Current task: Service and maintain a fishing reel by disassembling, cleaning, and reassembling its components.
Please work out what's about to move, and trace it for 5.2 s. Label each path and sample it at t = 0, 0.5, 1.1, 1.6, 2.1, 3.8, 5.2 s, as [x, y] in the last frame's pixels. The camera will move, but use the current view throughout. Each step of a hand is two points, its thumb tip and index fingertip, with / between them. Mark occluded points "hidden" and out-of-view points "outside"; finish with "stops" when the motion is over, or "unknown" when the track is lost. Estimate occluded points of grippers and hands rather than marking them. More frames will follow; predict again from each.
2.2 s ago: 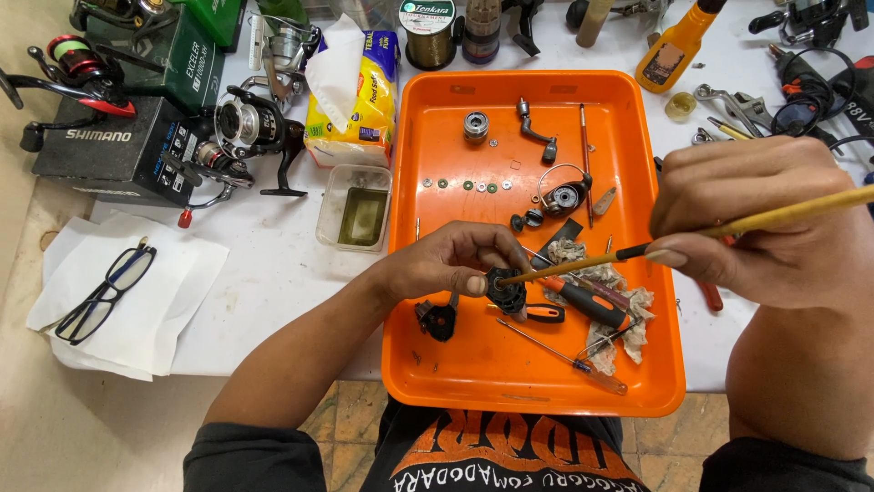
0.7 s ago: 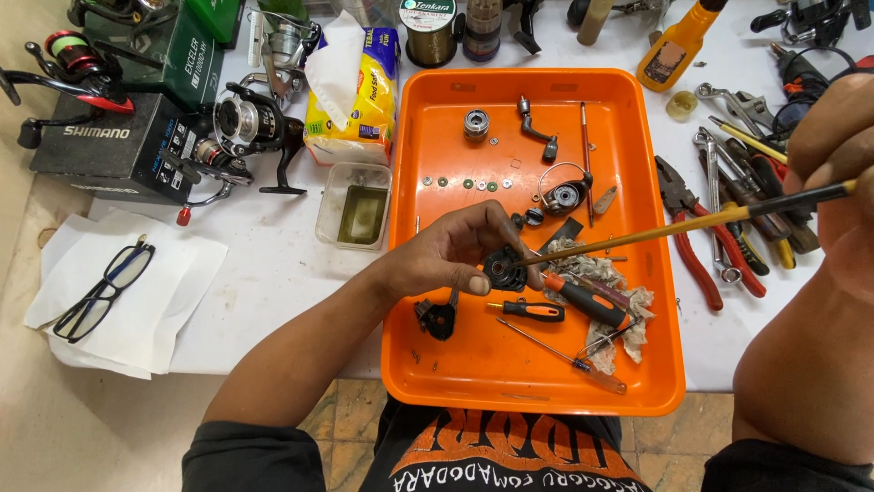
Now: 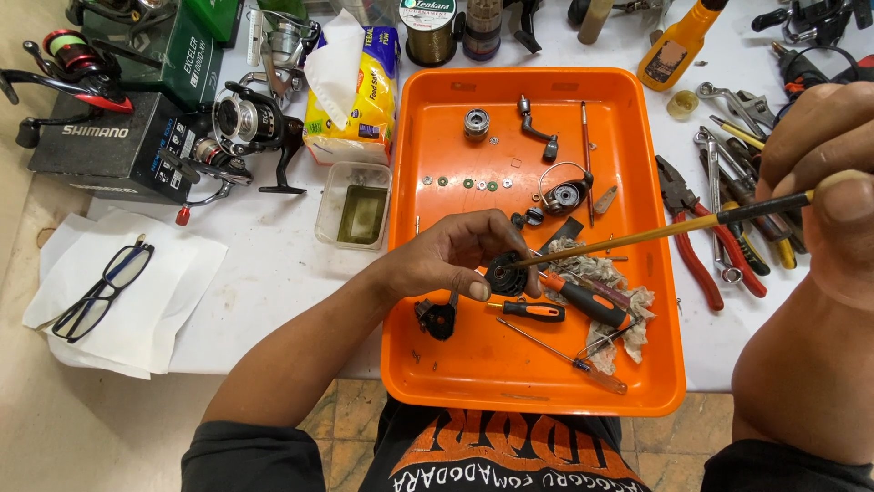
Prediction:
long wooden paintbrush: [703, 221] [725, 219] [722, 235] [715, 254] [710, 240] [735, 218] [719, 214]
black reel side cover: [507, 275] [515, 268] [518, 266] [520, 266] [510, 255] [503, 268] [509, 257]
left hand: [487, 296]/[519, 259] [530, 302]/[540, 252] [532, 276]/[540, 241] [534, 274]/[537, 243] [527, 274]/[521, 232] [482, 293]/[513, 248] [491, 274]/[513, 236]
right hand: [822, 183]/[784, 195] [806, 178]/[803, 182] [848, 218]/[814, 212] [815, 243]/[812, 246] [713, 232]/[708, 228] outside/[849, 163] [848, 168]/[825, 200]

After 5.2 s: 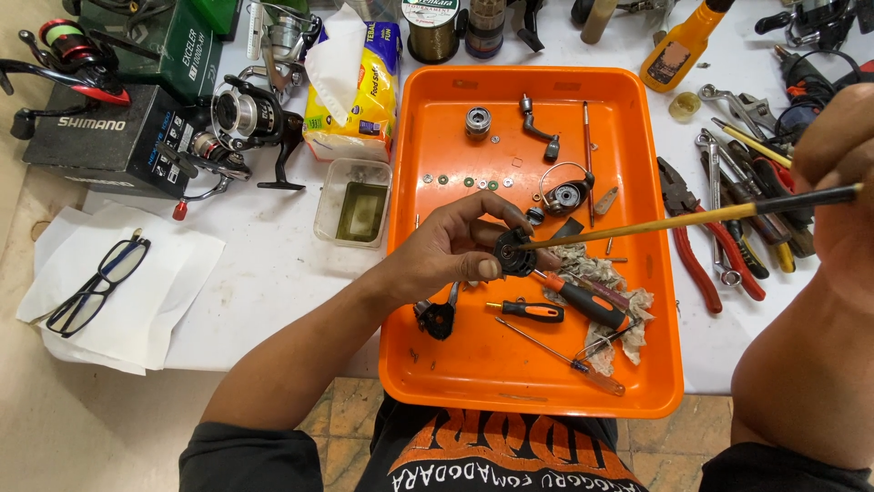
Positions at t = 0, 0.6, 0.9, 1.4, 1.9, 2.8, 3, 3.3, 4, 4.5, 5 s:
long wooden paintbrush: [724, 213] [704, 212] [706, 226] [708, 229] [705, 240] [696, 204] [699, 211] [705, 216] [701, 216] [702, 214] [712, 198]
black reel side cover: [515, 253] [516, 273] [519, 290] [521, 294] [523, 289] [523, 288] [524, 288] [526, 288] [523, 290] [523, 287] [517, 271]
left hand: [497, 269]/[519, 232] [496, 261]/[522, 260] [507, 274]/[541, 280] [507, 283]/[537, 276] [509, 283]/[538, 273] [509, 283]/[532, 272] [510, 283]/[533, 272] [511, 281]/[532, 270] [508, 285]/[536, 271] [506, 285]/[534, 265] [507, 268]/[517, 250]
right hand: [854, 169]/[829, 200] [675, 215]/[678, 213] [673, 224]/[733, 237] [672, 249]/[682, 241] [655, 267]/[647, 242] [666, 219]/[716, 239] [662, 228]/[669, 232] [672, 227]/[673, 231] [662, 210]/[736, 241] [664, 225]/[714, 242] [703, 175]/[689, 198]

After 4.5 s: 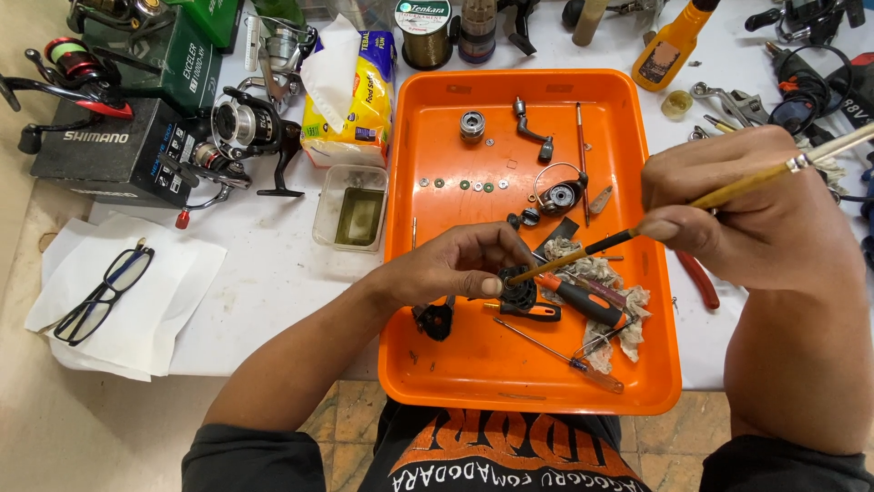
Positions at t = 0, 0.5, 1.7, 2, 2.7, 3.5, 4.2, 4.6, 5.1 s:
long wooden paintbrush: [683, 212] [695, 196] [688, 139] [749, 161] [552, 194] [633, 187] [599, 171] stops
black reel side cover: [516, 288] [510, 272] [462, 211] [462, 219] [495, 243] [439, 192] [420, 171] [392, 162] [385, 168]
small dark ring: hidden hidden hidden hidden hidden hidden [392, 259] [424, 251] [466, 240]
left hand: [499, 287]/[527, 266] [500, 269]/[510, 252] [448, 235]/[459, 190] [459, 253]/[471, 202] [522, 271]/[499, 218] [467, 214]/[447, 165] [447, 185]/[431, 138] [418, 171]/[393, 131] [409, 181]/[387, 138]
right hand: [646, 223]/[698, 239] [685, 174]/[674, 197] [863, 96]/[821, 124] [870, 104]/[820, 113] [520, 243]/[531, 245] [603, 160]/[624, 149] [515, 187]/[534, 169] [431, 250]/[435, 251] [442, 260]/[450, 249]

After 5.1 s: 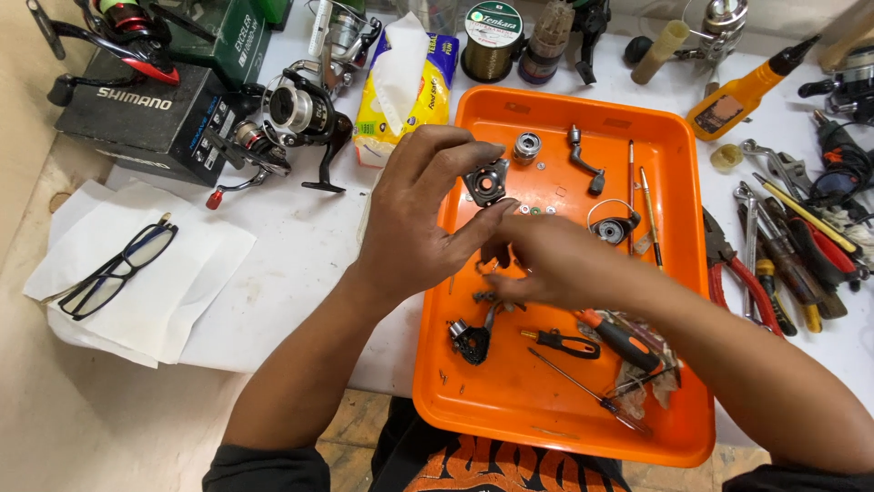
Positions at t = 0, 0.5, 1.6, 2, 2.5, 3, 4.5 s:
black reel side cover: [486, 182] [563, 280] [565, 268] [566, 238] [571, 225] [513, 156] [506, 178]
small dark ring: [564, 271] [631, 266] [588, 245] [581, 234] [595, 224] [605, 206] [590, 216]
left hand: [509, 199]/[497, 151] [578, 311]/[580, 259] [569, 292]/[591, 240] [574, 262]/[579, 219] [575, 247]/[582, 206] [502, 163]/[507, 150] [487, 160]/[489, 176]
right hand: [494, 277]/[503, 266] [640, 271]/[607, 259] [599, 257]/[576, 239] [575, 249]/[572, 224] [577, 242]/[583, 215] [596, 217]/[601, 196] [588, 220]/[592, 205]

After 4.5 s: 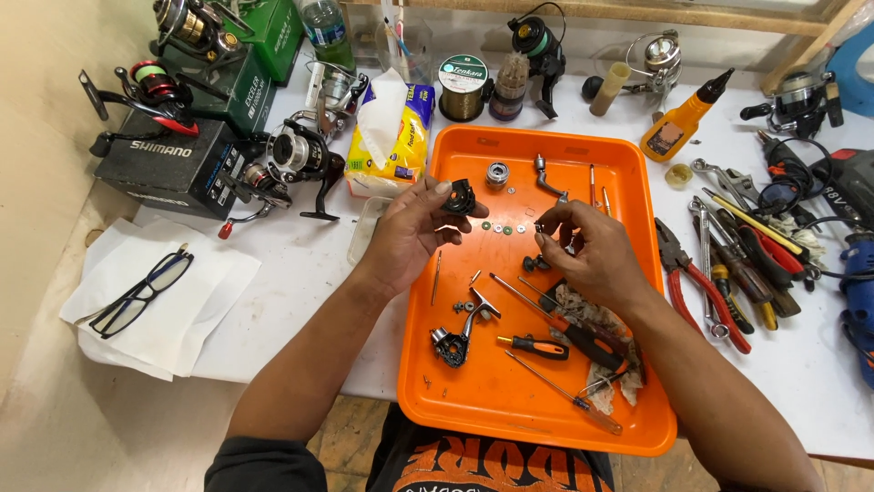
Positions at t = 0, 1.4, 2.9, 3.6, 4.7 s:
black reel side cover: [460, 198] hidden [480, 198] stops
small dark ring: [539, 228] [515, 248] stops
small black and orange screwdriver: [535, 346] [535, 346] [541, 359] [556, 367] [556, 367]
left hand: [443, 184]/[447, 197] [487, 203]/[486, 177] [479, 237]/[469, 244] [374, 179]/[359, 183] [453, 245]/[454, 241]
right hand: [542, 233]/[545, 219] [518, 290]/[520, 274] [536, 339]/[535, 321] [453, 258]/[457, 244] [564, 294]/[560, 277]

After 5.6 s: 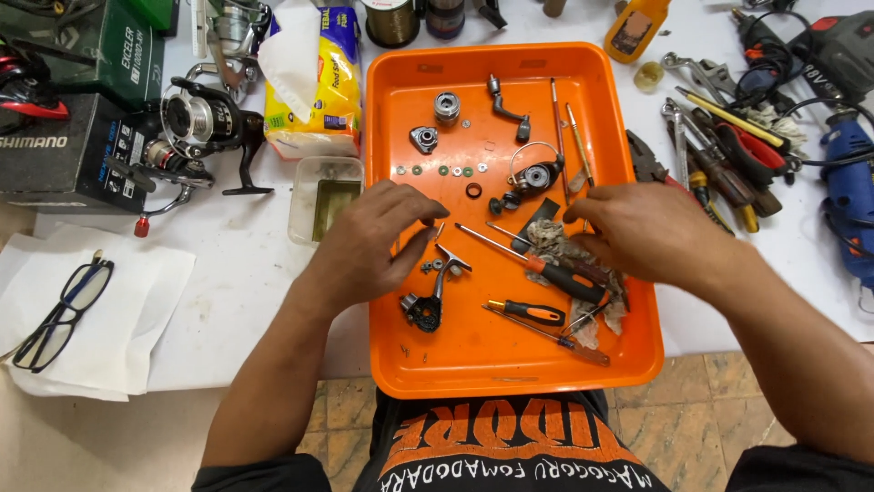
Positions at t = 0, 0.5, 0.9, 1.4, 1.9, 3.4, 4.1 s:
large black and orange screwdriver: [556, 275] [556, 275] [556, 275] [559, 282] [719, 278] [699, 193] [725, 206]
translucent red-handled screwdriver: [584, 269] [584, 269] [584, 269] [580, 268] [575, 266] [712, 185] [736, 187]
crumpled dirty tissue: [580, 277] [600, 279] [634, 326] [639, 336] stops
left hand: [434, 229]/[447, 216] [515, 296]/[536, 257] [536, 271]/[568, 268] [546, 275]/[563, 263] [516, 253]/[561, 244] [532, 325]/[552, 300] [528, 305]/[543, 288]
right hand: [583, 241]/[581, 223] [601, 276]/[596, 259] [639, 338]/[620, 321] [558, 300]/[581, 273] [736, 307]/[753, 280] [695, 181]/[730, 193] [568, 352]/[573, 333]

